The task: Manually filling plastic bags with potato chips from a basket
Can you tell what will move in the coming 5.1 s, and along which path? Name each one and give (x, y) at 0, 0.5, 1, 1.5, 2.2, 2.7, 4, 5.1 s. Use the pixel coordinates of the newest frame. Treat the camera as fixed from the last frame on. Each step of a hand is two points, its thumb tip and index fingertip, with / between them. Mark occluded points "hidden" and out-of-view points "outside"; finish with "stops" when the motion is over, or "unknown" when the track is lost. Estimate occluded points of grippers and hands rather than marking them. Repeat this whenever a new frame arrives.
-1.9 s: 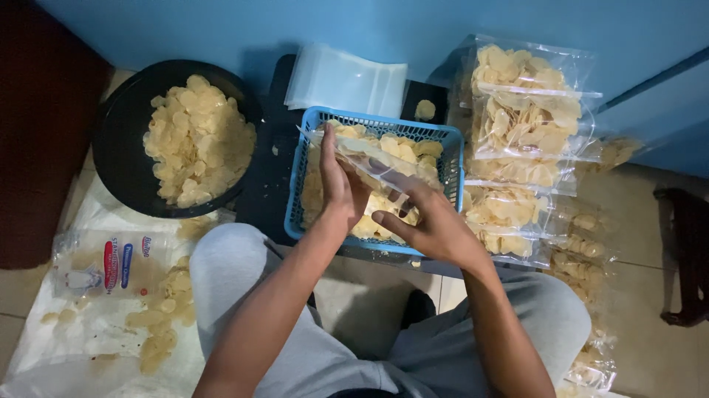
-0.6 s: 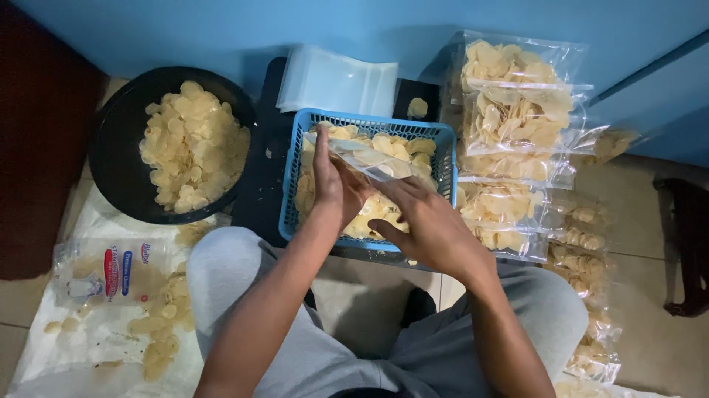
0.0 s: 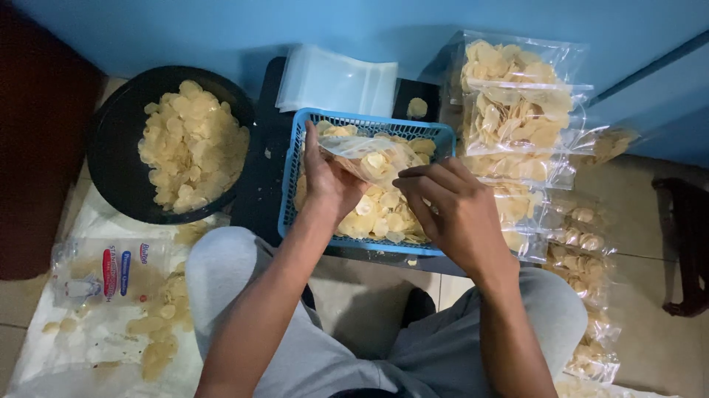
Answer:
clear plastic bag of chips: (363, 158) (374, 128) (389, 144) (349, 132) (356, 144) (356, 142) (366, 151) (375, 152)
left hand: (303, 119)/(350, 135) (387, 149)/(340, 106) (406, 172)/(354, 97) (372, 169)/(321, 71) (369, 175)/(320, 81) (373, 175)/(329, 85) (380, 183)/(344, 91) (390, 187)/(361, 94)
right hand: (407, 185)/(403, 197) (427, 150)/(418, 149) (392, 163)/(383, 163) (451, 121)/(446, 113) (394, 161)/(397, 151) (386, 154)/(386, 158) (406, 161)/(410, 152) (444, 126)/(447, 125)

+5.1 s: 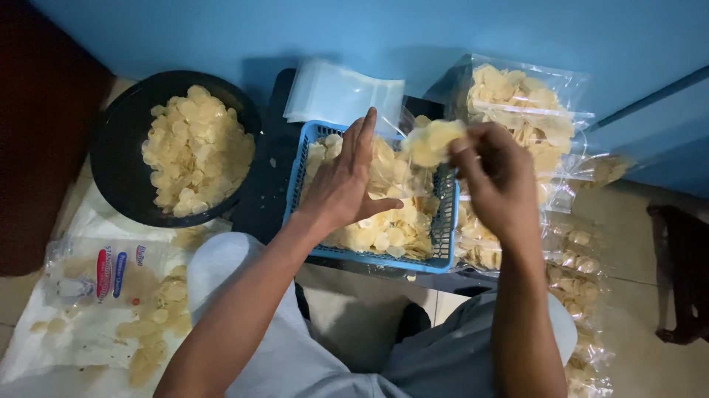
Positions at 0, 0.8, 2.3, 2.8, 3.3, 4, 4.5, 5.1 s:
clear plastic bag of chips: (385, 166) (397, 162) (400, 165) (398, 160) (393, 159) (389, 159) (372, 153) (372, 151)
small handful of potato chips: (433, 142) (403, 156) hidden hidden hidden hidden hidden hidden
left hand: (398, 200)/(375, 110) (391, 204)/(380, 115) (386, 200)/(389, 120) (387, 186)/(371, 110) (387, 182)/(367, 110) (392, 188)/(372, 113) (395, 180)/(349, 109) (390, 182)/(343, 102)
right hand: (455, 143)/(457, 143) (414, 143)/(415, 154) (422, 166)/(412, 153) (429, 139)/(429, 168) (414, 173)/(422, 155) (407, 174)/(410, 157) (379, 174)/(375, 156) (393, 202)/(394, 190)

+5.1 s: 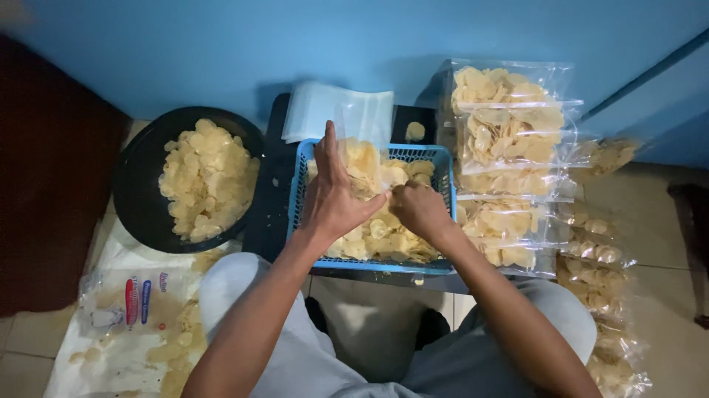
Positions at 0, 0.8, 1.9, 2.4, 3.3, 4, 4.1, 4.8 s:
clear plastic bag of chips: (363, 164) (383, 172) (389, 176) (388, 178) (377, 173) (380, 170) (379, 171) (388, 180)
potato chip: hidden hidden hidden hidden hidden (431, 182) (433, 163) hidden
left hand: (384, 193)/(331, 120) (388, 203)/(355, 129) (392, 210)/(371, 140) (398, 208)/(369, 139) (389, 200)/(348, 129) (390, 203)/(349, 129) (391, 206)/(348, 130) (397, 215)/(371, 138)
right hand: (395, 210)/(395, 198) (423, 157)/(427, 145) (402, 204)/(397, 182) (404, 210)/(396, 187) (418, 229)/(420, 224) (429, 192)/(432, 187) (439, 172)/(440, 163) (410, 172)/(393, 170)

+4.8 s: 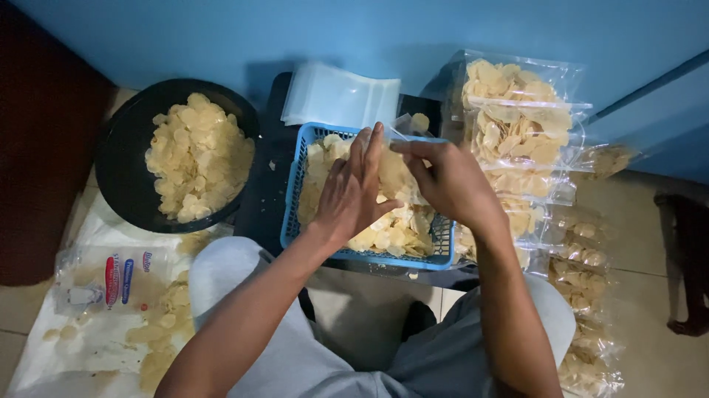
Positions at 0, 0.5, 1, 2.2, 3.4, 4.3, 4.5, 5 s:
clear plastic bag of chips: (393, 169) (395, 166) (356, 146) (398, 169) (374, 155) (381, 158) (387, 163) (403, 180)
potato chip: hidden hidden hidden hidden hidden (446, 139) (431, 143) hidden
left hand: (398, 206)/(379, 124) (395, 198)/(376, 124) (385, 169)/(310, 110) (402, 206)/(378, 131) (392, 186)/(336, 116) (394, 192)/(349, 120) (395, 197)/(360, 124) (403, 204)/(387, 141)
right hand: (417, 163)/(399, 159) (412, 161)/(403, 161) (427, 182)/(436, 180) (419, 182)/(420, 176) (411, 188)/(429, 193) (452, 150)/(458, 146) (438, 143)/(444, 143) (411, 159)/(410, 161)

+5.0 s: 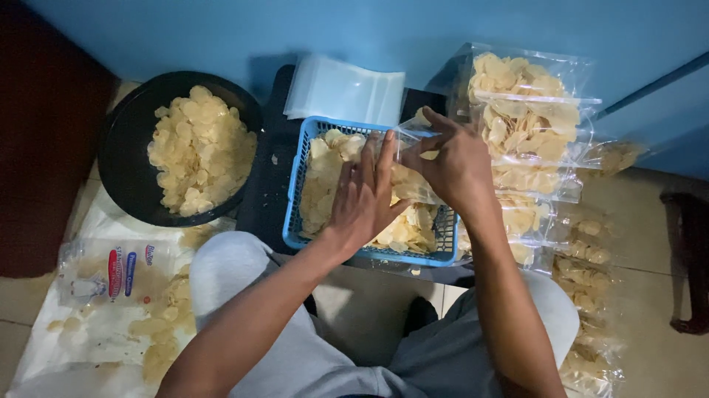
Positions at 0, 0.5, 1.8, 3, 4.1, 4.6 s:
clear plastic bag of chips: (405, 171) (362, 138) (395, 158) (403, 168) (398, 149) (433, 147)
left hand: (406, 197)/(390, 132) (393, 168)/(319, 104) (402, 196)/(371, 120) (404, 190)/(385, 124) (408, 182)/(361, 114) (432, 185)/(381, 111)
right hand: (414, 150)/(414, 153) (444, 120)/(440, 133) (430, 145)/(432, 130) (405, 200)/(403, 162) (380, 167)/(404, 119) (440, 147)/(430, 142)

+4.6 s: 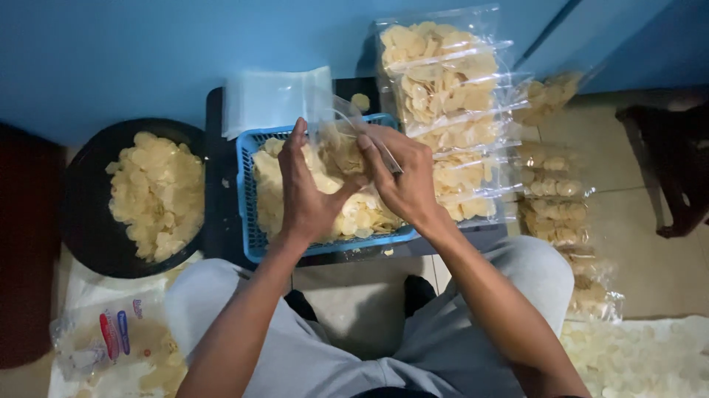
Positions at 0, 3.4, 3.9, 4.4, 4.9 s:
clear plastic bag of chips: (346, 144) outside stops
empty clear plastic bag: hidden hidden hidden (351, 102) (341, 64)
left hand: (367, 178)/(299, 120) (1, 363)/(0, 347) (130, 228)/(44, 187) (177, 151)/(143, 127) (234, 154)/(216, 138)
right hand: (358, 141)/(349, 138) (533, 129)/(590, 114) (413, 103)/(424, 63) (361, 117)/(405, 88) (406, 54)/(412, 58)

